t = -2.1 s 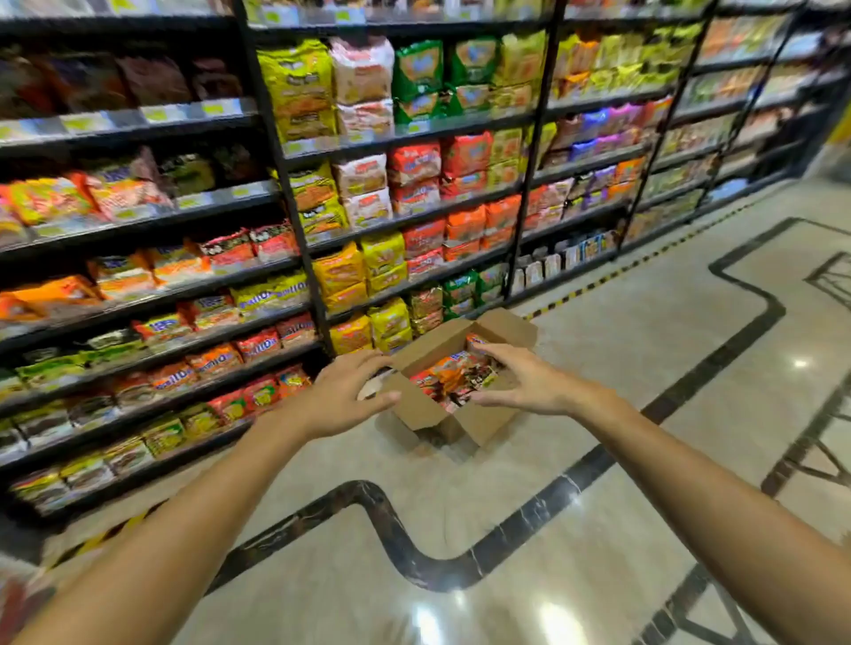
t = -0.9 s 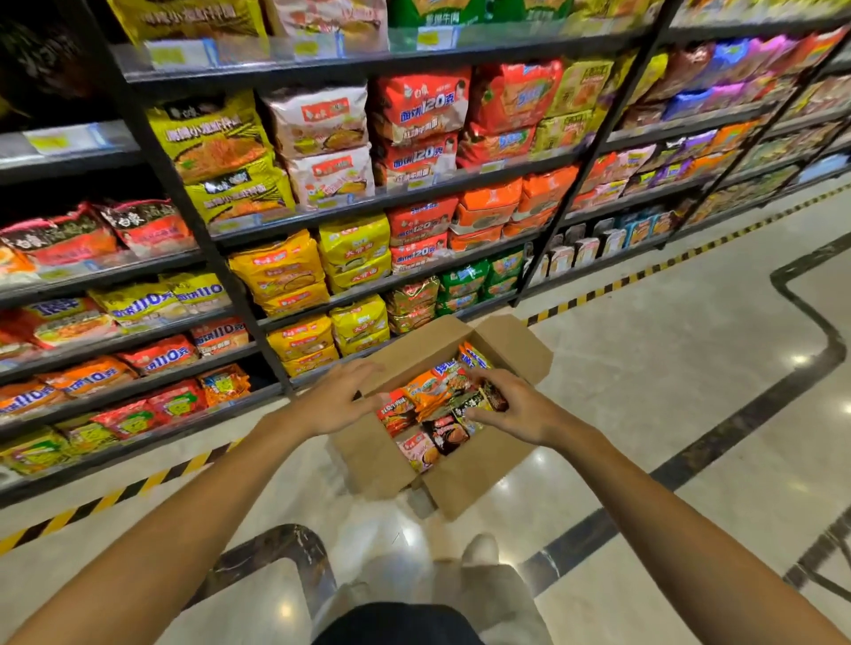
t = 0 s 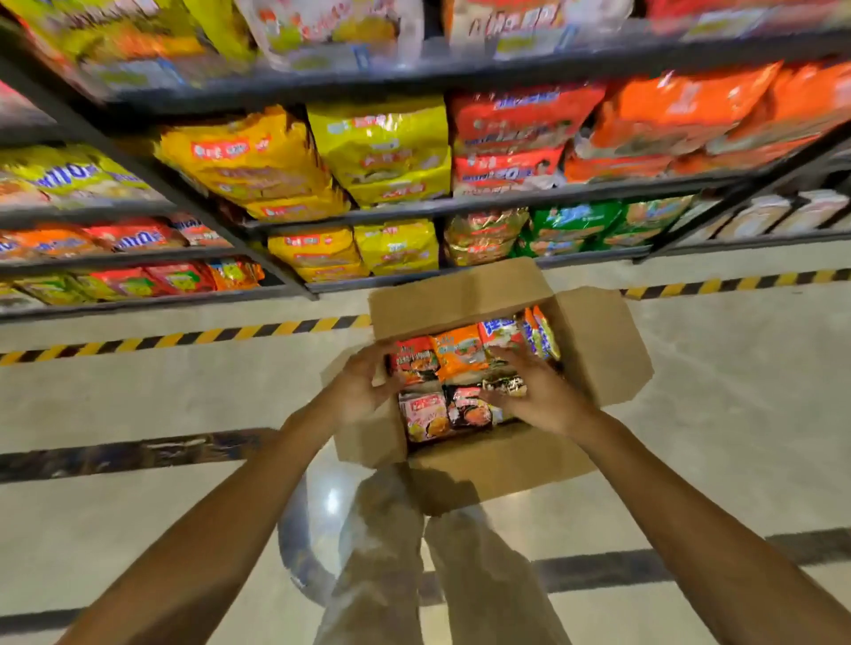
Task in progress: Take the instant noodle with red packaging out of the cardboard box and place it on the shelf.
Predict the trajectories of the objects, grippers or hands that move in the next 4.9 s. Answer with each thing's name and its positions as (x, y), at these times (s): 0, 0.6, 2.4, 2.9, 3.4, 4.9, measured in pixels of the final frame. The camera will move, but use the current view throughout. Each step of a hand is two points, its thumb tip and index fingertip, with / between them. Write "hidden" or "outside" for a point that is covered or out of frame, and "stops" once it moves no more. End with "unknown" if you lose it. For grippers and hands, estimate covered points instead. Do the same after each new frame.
red instant noodle packet: (415, 360) (411, 358) (351, 361) (355, 359) (342, 355) hidden
left hand: (400, 379)/(397, 353) (421, 367)/(405, 354) (354, 362)/(345, 354) (357, 361)/(347, 352) (347, 361)/(333, 351) unknown
right hand: (482, 395)/(487, 348) (449, 387)/(455, 365) (421, 365)/(429, 378) (408, 376)/(417, 383) (420, 373)/(425, 364) unknown

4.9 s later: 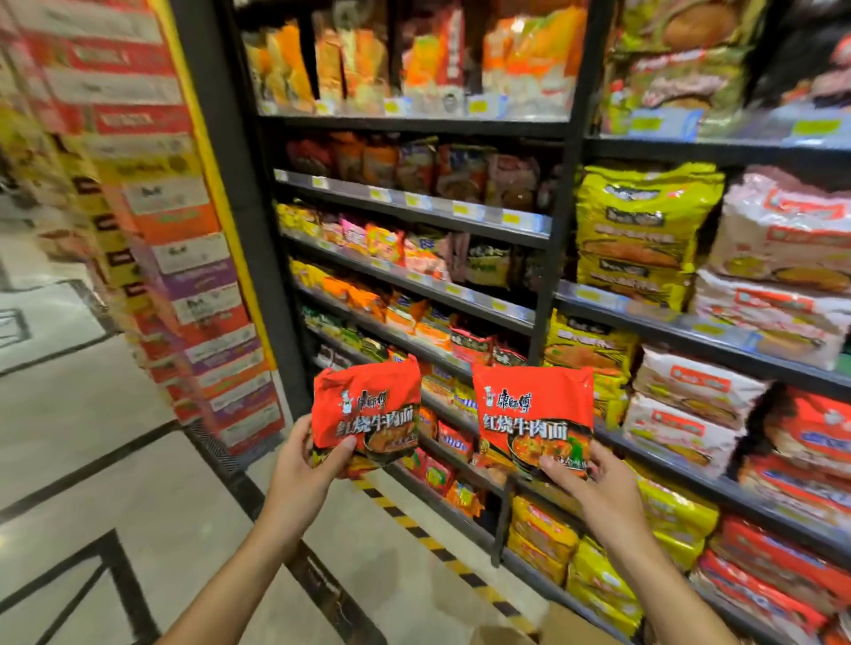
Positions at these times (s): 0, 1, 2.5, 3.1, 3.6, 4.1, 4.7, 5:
red instant noodle packet: (367, 415) (179, 317) (263, 187) (280, 153) (301, 160) (292, 158) stops
red instant noodle packet: (533, 419) (279, 290) (293, 170) (298, 150) (293, 146) (296, 148) (298, 155) (307, 158)
left hand: (355, 439)/(342, 411) (144, 327)/(128, 307) (243, 184)/(239, 175) (261, 155)/(256, 144) (277, 157)/(277, 148) (283, 158)/(278, 145) (286, 167)/(291, 159) (289, 168)/(296, 161)
right hand: (542, 462)/(555, 444) (291, 321)/(306, 307) (296, 188)/(303, 183) (300, 166)/(306, 160) (297, 163)/(302, 156) (297, 164)/(305, 158) (303, 161)/(311, 172) (304, 163)/(324, 174)

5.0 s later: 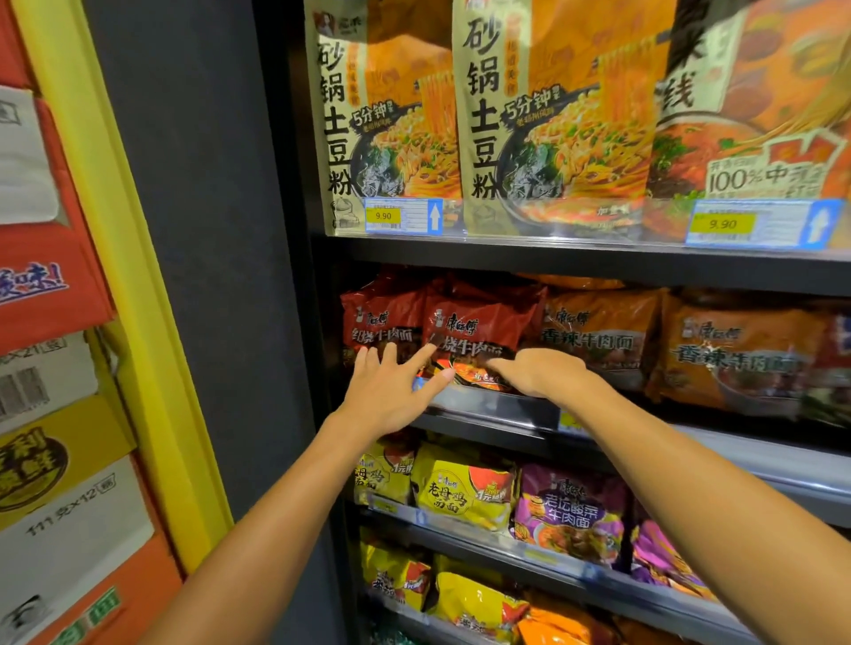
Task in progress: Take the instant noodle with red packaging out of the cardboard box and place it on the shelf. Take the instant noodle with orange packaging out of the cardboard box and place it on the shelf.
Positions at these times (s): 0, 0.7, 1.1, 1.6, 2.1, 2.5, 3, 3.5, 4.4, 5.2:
left hand: (448, 372)/(430, 339) (475, 395)/(473, 349) (701, 471)/(689, 408) unknown
right hand: (485, 352)/(518, 365) (541, 370)/(581, 377) (769, 504)/(781, 430) unknown

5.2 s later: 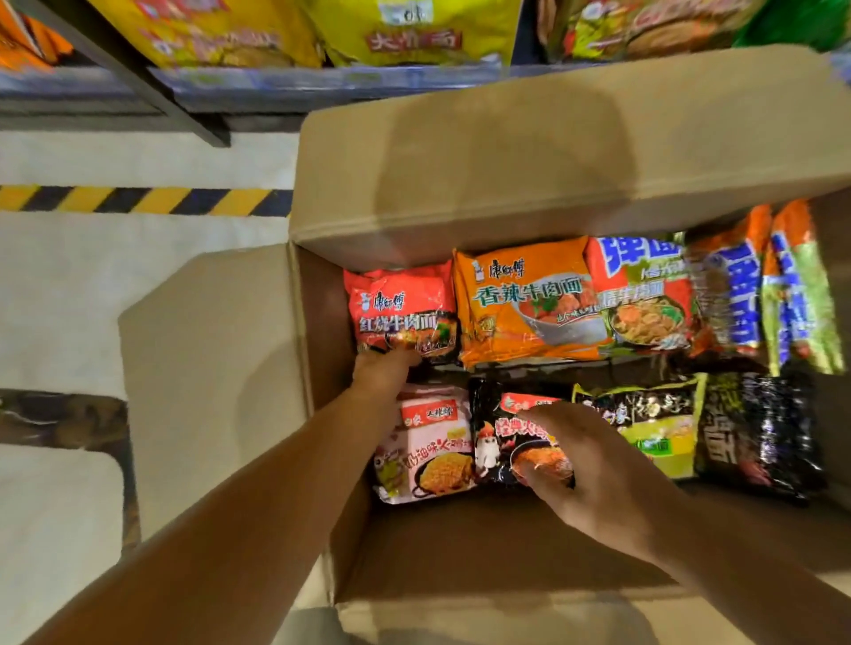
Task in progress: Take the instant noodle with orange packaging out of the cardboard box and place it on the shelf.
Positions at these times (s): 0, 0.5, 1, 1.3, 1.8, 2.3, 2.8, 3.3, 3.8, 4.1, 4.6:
red instant noodle packet: (402, 314) (411, 307) (371, 300) (167, 242) (113, 248) (124, 263) hidden hidden hidden hidden hidden
left hand: (425, 361)/(402, 357) (417, 303)/(399, 339) (369, 343)/(351, 312) (137, 316)/(103, 238) (41, 315)/(75, 256) (82, 325)/(52, 259) unknown
right hand: (521, 470)/(516, 402) (539, 486)/(517, 417) (485, 478)/(482, 404) (403, 403)/(417, 386) (401, 300)/(430, 336) (387, 341)/(404, 335) unknown

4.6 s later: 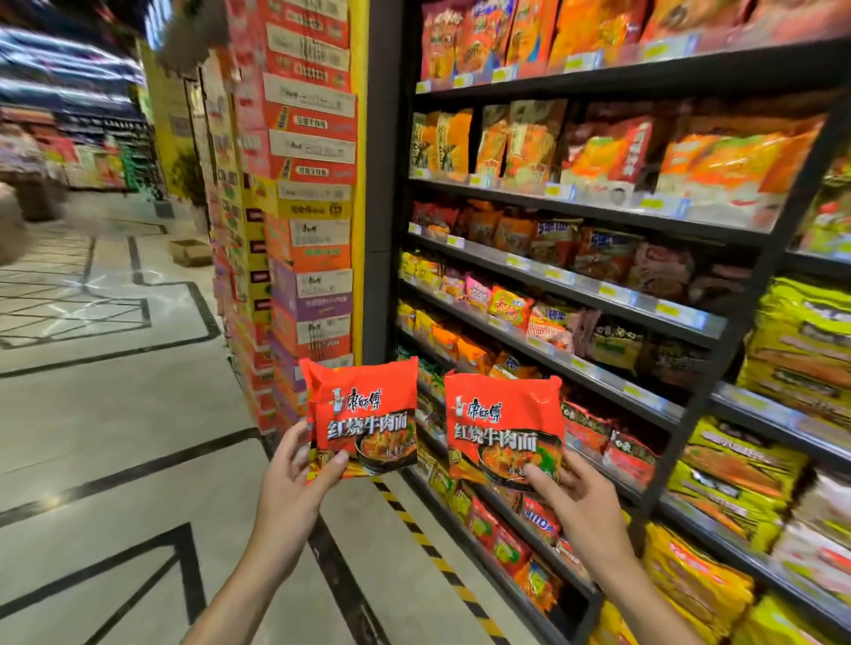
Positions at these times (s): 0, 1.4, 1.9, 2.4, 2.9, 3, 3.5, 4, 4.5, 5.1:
red instant noodle packet: (360, 416) (357, 247) (386, 225) (411, 206) (422, 210) (423, 210) (418, 212) stops
red instant noodle packet: (503, 428) (419, 254) (432, 233) (441, 220) (444, 220) (445, 219) (442, 217) (437, 211) (433, 217) (431, 217)
left hand: (348, 455)/(325, 422) (345, 253)/(336, 238) (376, 231)/(372, 217) (398, 212)/(396, 200) (409, 213)/(409, 204) (412, 212)/(410, 205) (415, 219)/(420, 204) stops
right hand: (526, 473)/(532, 448) (412, 259)/(435, 258) (428, 243)/(433, 238) (437, 231)/(440, 225) (440, 230)/(445, 225) (440, 230)/(445, 225) (439, 227)/(443, 221) (436, 221)/(439, 216) (435, 216)/(444, 227) (433, 221)/(442, 233)

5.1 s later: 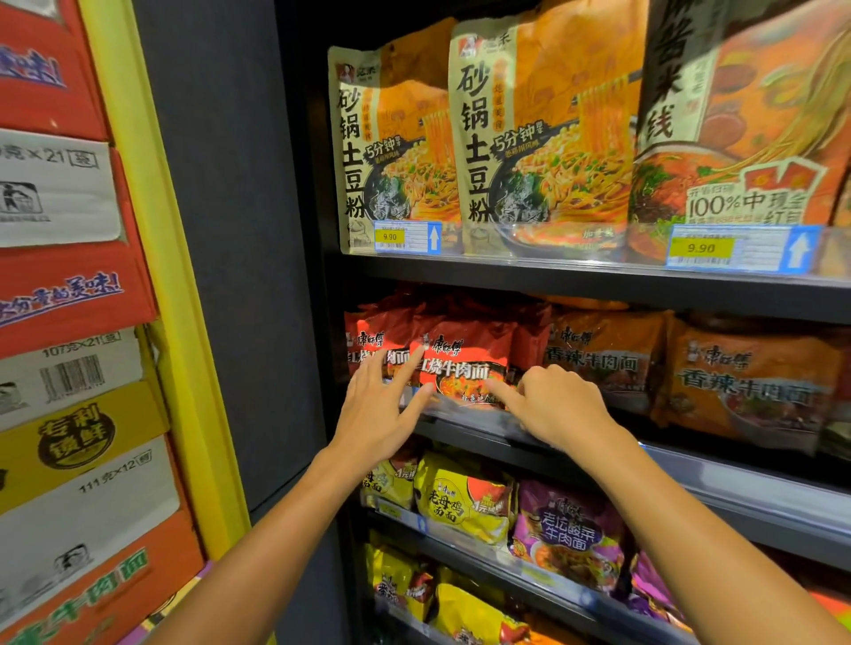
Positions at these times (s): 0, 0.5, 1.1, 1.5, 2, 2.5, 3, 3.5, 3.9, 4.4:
left hand: (429, 384)/(421, 343) (449, 443)/(442, 397) outside unknown
right hand: (486, 379)/(532, 416) (540, 444)/(545, 399) outside unknown

